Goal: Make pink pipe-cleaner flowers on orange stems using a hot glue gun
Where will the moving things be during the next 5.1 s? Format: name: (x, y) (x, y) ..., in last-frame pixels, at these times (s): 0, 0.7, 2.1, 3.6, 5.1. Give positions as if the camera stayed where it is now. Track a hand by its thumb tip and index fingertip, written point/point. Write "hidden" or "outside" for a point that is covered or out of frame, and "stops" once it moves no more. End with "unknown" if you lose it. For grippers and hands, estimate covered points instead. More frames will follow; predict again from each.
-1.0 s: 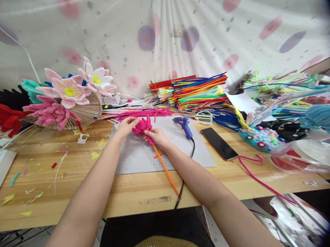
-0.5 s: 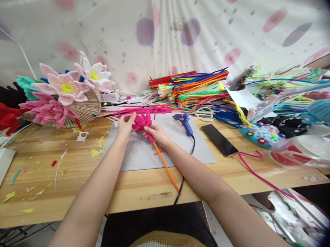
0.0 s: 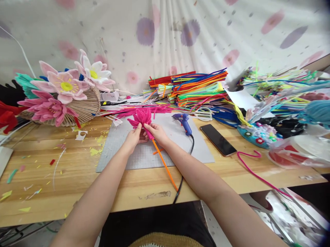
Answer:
pink pipe-cleaner flower with orange stem: (144, 123) (137, 122) (144, 120) (149, 117) (151, 117)
left hand: (143, 124)/(147, 132) (136, 121)/(145, 126) (147, 126)/(143, 127) (148, 136)/(148, 131) (151, 134)/(154, 129)
right hand: (143, 123)/(145, 130) (135, 130)/(137, 138) (143, 123)/(146, 133) (146, 120)/(147, 125) (152, 114)/(153, 123)

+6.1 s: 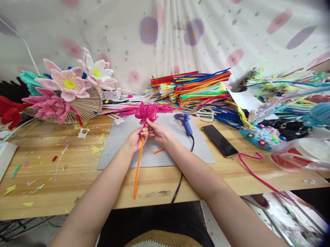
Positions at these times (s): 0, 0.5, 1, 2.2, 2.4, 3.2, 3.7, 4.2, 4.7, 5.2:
pink pipe-cleaner flower with orange stem: (145, 117) (145, 117) (130, 112) (130, 117) stops
blue hot glue gun: (185, 121) (185, 121) (185, 121) (185, 121) (185, 121) (184, 121) (185, 117) (170, 125) stops
left hand: (144, 126)/(145, 125) (146, 124)/(148, 128) (133, 119)/(134, 123) (135, 122)/(135, 120) (138, 121)/(139, 119) (142, 125)/(142, 124) stops
right hand: (145, 118)/(145, 124) (144, 121)/(145, 126) (144, 126)/(144, 129) (165, 121)/(161, 123) (167, 124)/(164, 126) (186, 126)/(189, 133) (179, 119)/(181, 122) (165, 128)/(167, 133) stops

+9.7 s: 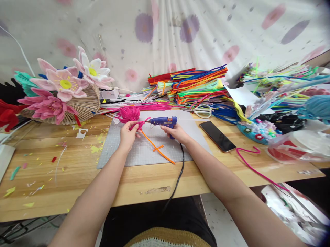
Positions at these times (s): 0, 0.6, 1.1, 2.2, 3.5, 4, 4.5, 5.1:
blue hot glue gun: (167, 122) (168, 121) (167, 121) (168, 121) (167, 122) (166, 122) (167, 122) (173, 118)
right hand: (161, 126)/(165, 129) (161, 125)/(165, 128) (161, 126)/(165, 128) (161, 125)/(166, 129) (160, 127)/(164, 129) (160, 127)/(165, 130) (161, 127)/(165, 129) (166, 121)/(170, 124)

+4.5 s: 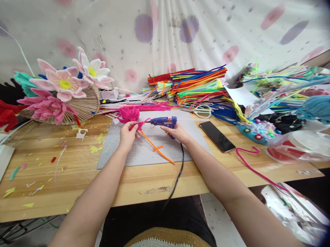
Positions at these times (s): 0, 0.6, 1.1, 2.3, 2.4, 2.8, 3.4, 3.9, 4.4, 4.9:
pink pipe-cleaner flower with orange stem: (129, 116) (130, 116) (130, 116) (129, 116) (130, 116) (129, 118) (142, 127) (145, 127) stops
blue hot glue gun: (167, 122) (172, 118) (181, 116) (178, 120) stops
pink pipe-cleaner petal: (141, 124) (141, 123) (138, 119) (156, 119) (160, 118) (158, 114) (150, 121) (151, 123) stops
left hand: (139, 125)/(138, 123) (138, 124)/(137, 122) (135, 122)/(134, 120) (135, 121)/(133, 123) (131, 122)/(129, 124) (131, 119)/(135, 120) (137, 119)/(148, 127) (140, 120)/(152, 129) (146, 122)/(151, 132) (148, 126)/(149, 134)
right hand: (160, 127)/(165, 129) (166, 121)/(169, 124) (176, 117)/(180, 120) (155, 122)/(160, 120) (160, 121)/(164, 118) (164, 121)/(161, 116) (154, 114)/(155, 118) (150, 120)/(152, 119) (148, 121)/(151, 119) (147, 121)/(151, 117)

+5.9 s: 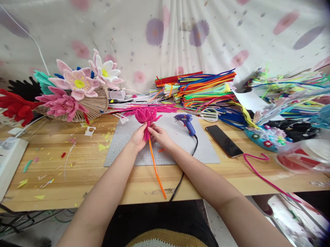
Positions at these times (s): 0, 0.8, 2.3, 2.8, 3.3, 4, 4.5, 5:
pink pipe-cleaner flower with orange stem: (147, 121) (144, 122) (145, 123) (145, 122) (144, 121) (143, 121) (134, 118) (143, 122)
left hand: (147, 122)/(154, 121) (146, 122)/(151, 123) (150, 122)/(155, 126) (147, 121)/(153, 124) (147, 120)/(152, 125) (146, 121)/(153, 123) (135, 117)/(139, 120) (145, 123)/(146, 128)
right hand: (147, 128)/(149, 132) (146, 128)/(149, 133) (146, 128)/(147, 134) (144, 128)/(147, 136) (143, 131)/(147, 137) (147, 131)/(148, 137) (142, 136)/(146, 142) (155, 123)/(156, 123)

